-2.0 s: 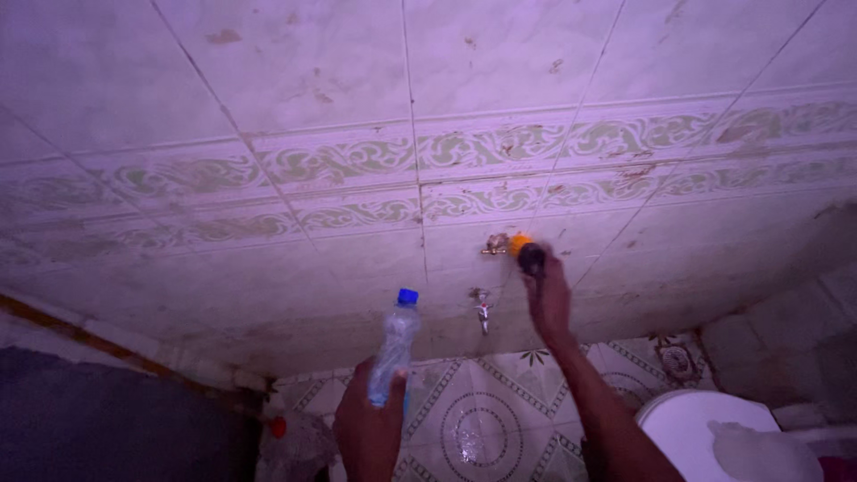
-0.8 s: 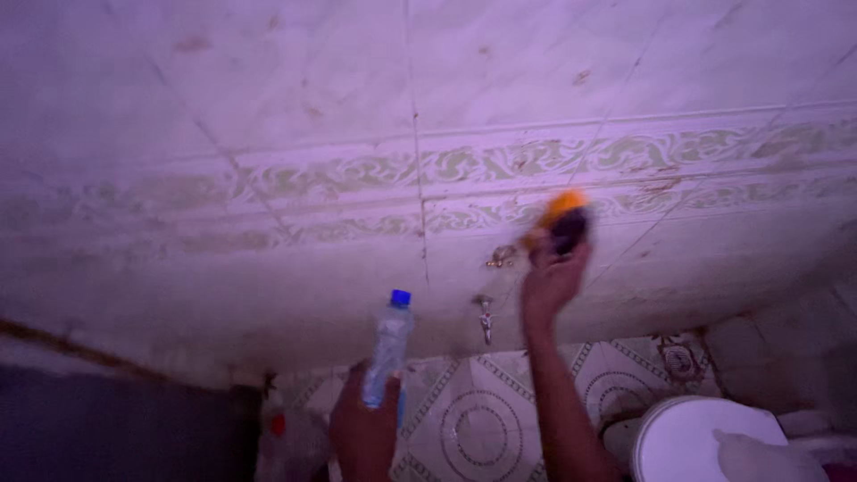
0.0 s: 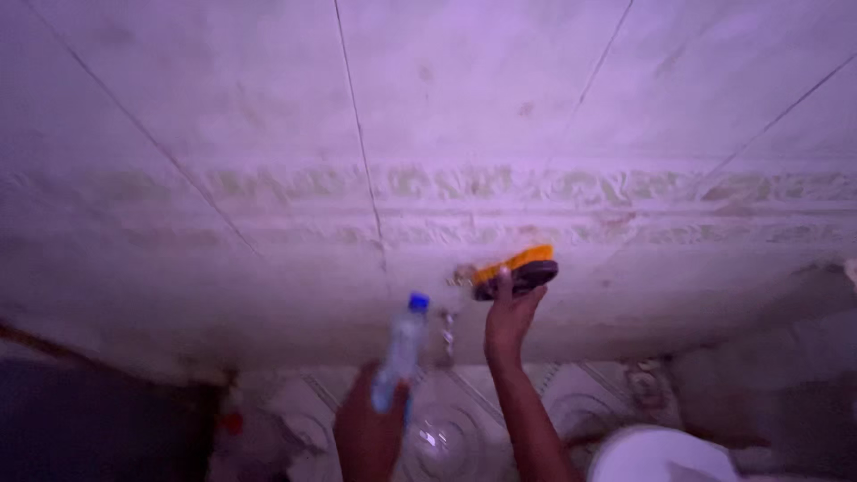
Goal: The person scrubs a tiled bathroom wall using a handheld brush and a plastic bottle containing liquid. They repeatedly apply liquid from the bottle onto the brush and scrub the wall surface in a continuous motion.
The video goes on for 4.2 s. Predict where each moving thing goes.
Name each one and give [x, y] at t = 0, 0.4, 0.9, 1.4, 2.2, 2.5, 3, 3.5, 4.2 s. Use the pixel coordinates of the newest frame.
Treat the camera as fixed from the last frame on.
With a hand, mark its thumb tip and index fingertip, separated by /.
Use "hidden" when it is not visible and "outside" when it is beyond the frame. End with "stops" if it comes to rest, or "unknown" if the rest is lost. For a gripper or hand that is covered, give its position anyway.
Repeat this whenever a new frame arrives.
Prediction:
clear plastic bottle with blue cap: [403, 355] [328, 370] [302, 385] [314, 374] [336, 346] [303, 359] [291, 356] [280, 349] [305, 334]
black scrub brush with orange bristles: [514, 273] [432, 279] [419, 306] [550, 254] [542, 282] [428, 296] [471, 233] [563, 252] [533, 239]
left hand: [406, 383]/[380, 366] [317, 401]/[299, 371] [289, 416]/[276, 378] [313, 404]/[294, 377] [336, 376]/[316, 353] [300, 395]/[284, 373] [295, 387]/[274, 367] [285, 377]/[262, 351] [310, 355]/[286, 330]
right hand: [501, 272]/[515, 266] [430, 290]/[430, 270] [436, 290]/[428, 286] [524, 250]/[557, 254] [510, 282]/[536, 281] [426, 285]/[424, 287] [463, 232]/[484, 226] [531, 262]/[570, 253] [517, 256]/[544, 232]

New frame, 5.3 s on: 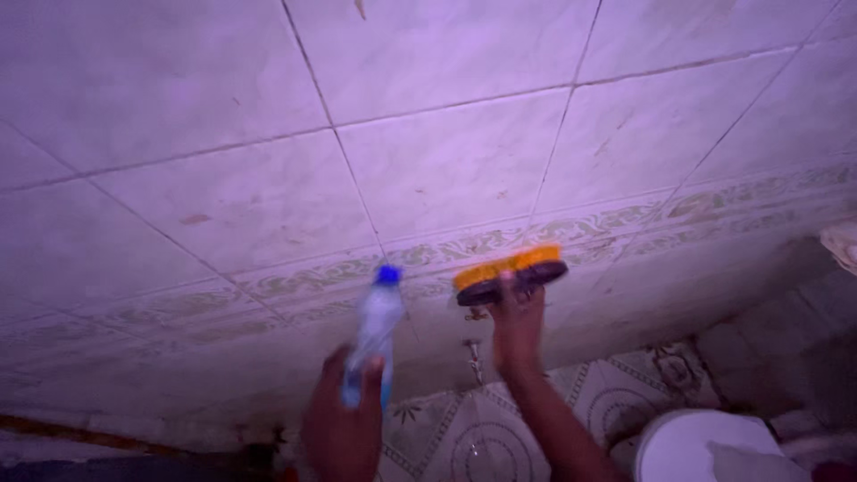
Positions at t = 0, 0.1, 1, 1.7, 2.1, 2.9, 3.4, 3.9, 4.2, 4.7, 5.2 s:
clear plastic bottle with blue cap: [374, 336] [374, 363] [342, 413] [401, 396] [383, 406] [387, 397] [403, 392] [396, 400] [349, 422] [367, 430] [343, 452]
black scrub brush with orange bristles: [510, 274] [468, 280] [534, 275] [480, 296] [563, 317] [645, 263] [530, 329] [415, 302] [443, 328] [430, 330] [512, 309]
left hand: [381, 359]/[351, 343] [380, 381]/[351, 368] [345, 421]/[320, 409] [401, 417]/[376, 399] [394, 419]/[370, 404] [397, 407]/[373, 396] [409, 413]/[384, 399] [398, 424]/[375, 413] [357, 444]/[333, 437] [372, 454]/[346, 444] [351, 472]/[324, 465]
right hand: [498, 285]/[496, 278] [461, 302]/[473, 280] [533, 285]/[540, 273] [508, 311]/[521, 289] [570, 297]/[576, 300] [642, 260]/[667, 266] [515, 332]/[537, 322] [446, 324]/[439, 301] [461, 347]/[437, 337] [441, 351]/[422, 347] [518, 327]/[518, 319]

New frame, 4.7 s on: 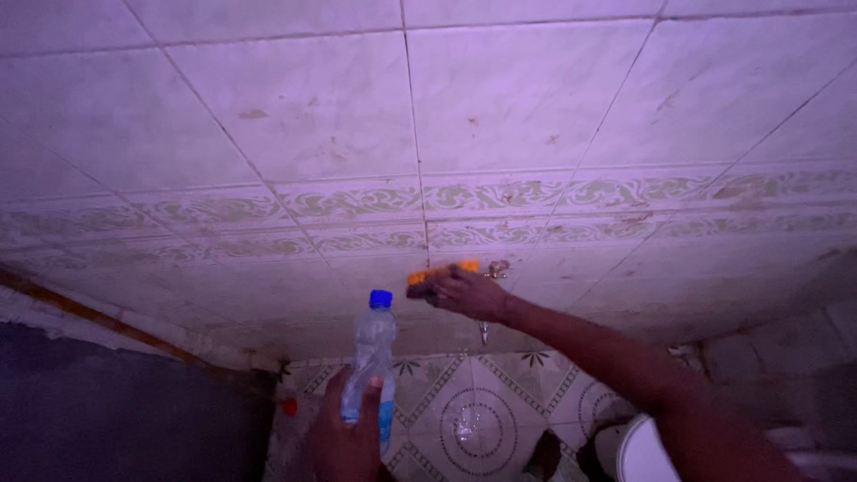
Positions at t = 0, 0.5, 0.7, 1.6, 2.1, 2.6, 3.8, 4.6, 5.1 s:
clear plastic bottle with blue cap: [371, 360] [345, 377] [352, 372] [363, 355] [380, 353] [419, 257] [376, 340] [392, 327] [392, 329]
black scrub brush with orange bristles: [441, 280] [525, 271] [504, 292] [507, 273] [559, 239] [504, 262] [483, 234] [457, 239] [455, 214]
left hand: [374, 381]/[350, 370] [351, 395]/[326, 386] [355, 390]/[331, 382] [366, 376]/[347, 366] [385, 374]/[364, 360] [408, 287]/[394, 266] [385, 355]/[361, 346] [394, 346]/[371, 334] [393, 339]/[370, 328]
right hand: [449, 301]/[430, 295] [528, 288]/[529, 281] [492, 287]/[503, 285] [515, 286]/[512, 279] [529, 256]/[561, 258] [509, 290]/[489, 271] [490, 265]/[487, 241] [461, 268]/[458, 251] [470, 254]/[450, 239]

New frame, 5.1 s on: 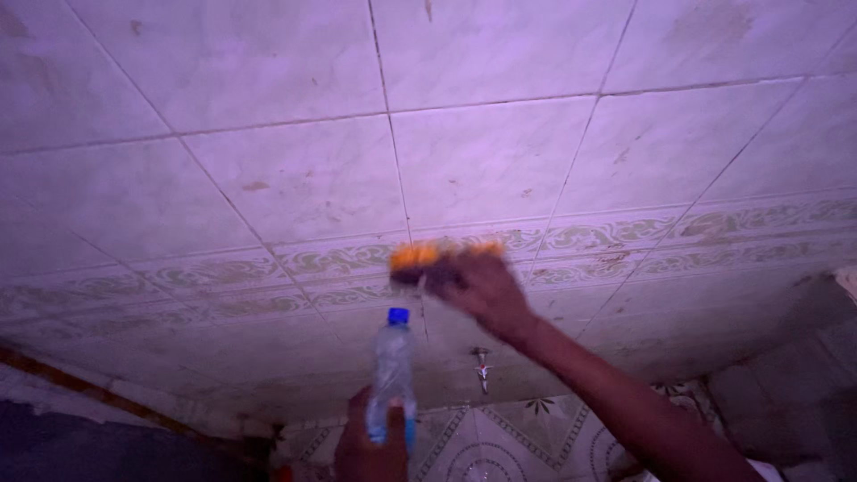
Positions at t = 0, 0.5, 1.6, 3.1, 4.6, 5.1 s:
clear plastic bottle with blue cap: [392, 378] [375, 372] [376, 345] [371, 256] [353, 355] [351, 352]
black scrub brush with orange bristles: [445, 262] [438, 241] [443, 247] [430, 297] [429, 284] [531, 154]
left hand: [394, 387]/[370, 379] [375, 380]/[351, 371] [369, 367]/[340, 345] [375, 280]/[368, 227] [348, 379]/[324, 360] [337, 347]/[310, 332]
right hand: [462, 298]/[442, 286] [451, 283]/[439, 270] [451, 275]/[438, 260] [448, 313]/[419, 315] [439, 308]/[407, 295] [557, 209]/[552, 190]

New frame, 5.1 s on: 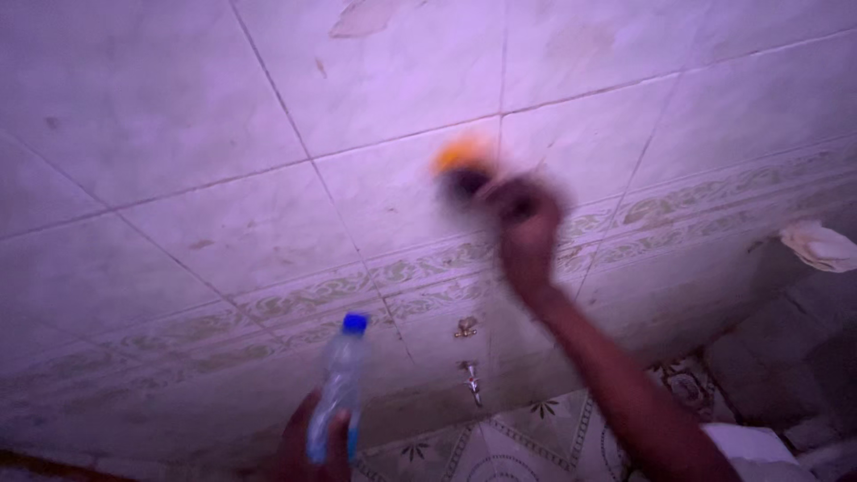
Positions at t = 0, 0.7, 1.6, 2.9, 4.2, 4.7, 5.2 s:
clear plastic bottle with blue cap: [339, 388] [323, 355] outside [365, 410] [302, 481] outside [335, 453]
black scrub brush with orange bristles: [467, 174] [378, 282] [503, 270] [538, 325] [499, 331] [447, 344] [435, 331]
left hand: [323, 385]/[297, 376] [313, 368]/[283, 358] [282, 437]/[257, 438] [373, 432]/[349, 409] [293, 458]/[266, 449] [290, 470]/[263, 460] [322, 441]/[299, 424]
right hand: [501, 219]/[491, 203] [376, 302]/[357, 285] [503, 286]/[504, 278] [509, 325]/[549, 318] [512, 330]/[510, 320] [431, 353]/[436, 339] [465, 330]/[462, 321]

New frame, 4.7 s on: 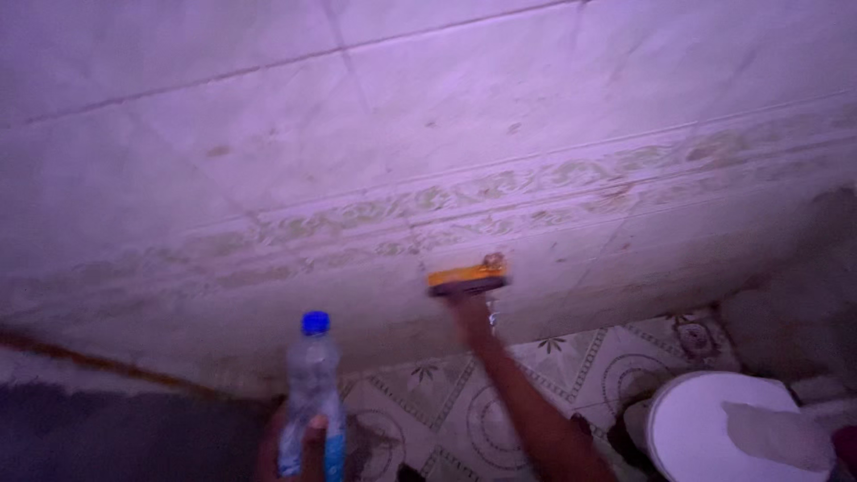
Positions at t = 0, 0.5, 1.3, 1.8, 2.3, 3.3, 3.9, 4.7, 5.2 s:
clear plastic bottle with blue cap: [312, 398] [352, 372] [479, 219] [502, 209] hidden hidden hidden hidden hidden
black scrub brush with orange bristles: [467, 278] [458, 264] [517, 222] [551, 231] [573, 238] [535, 206] [605, 140] [616, 244] [550, 254]
left hand: [307, 384]/[281, 370] [340, 360]/[316, 341] [461, 264]/[457, 219] [483, 240]/[479, 206] unknown
right hand: [450, 285]/[457, 272] [490, 267]/[488, 257] [501, 243]/[537, 219] [559, 224]/[549, 215] [552, 245]/[588, 233] [534, 229]/[573, 215] [590, 185]/[632, 176] [599, 242]/[616, 241] [522, 264]/[520, 257]

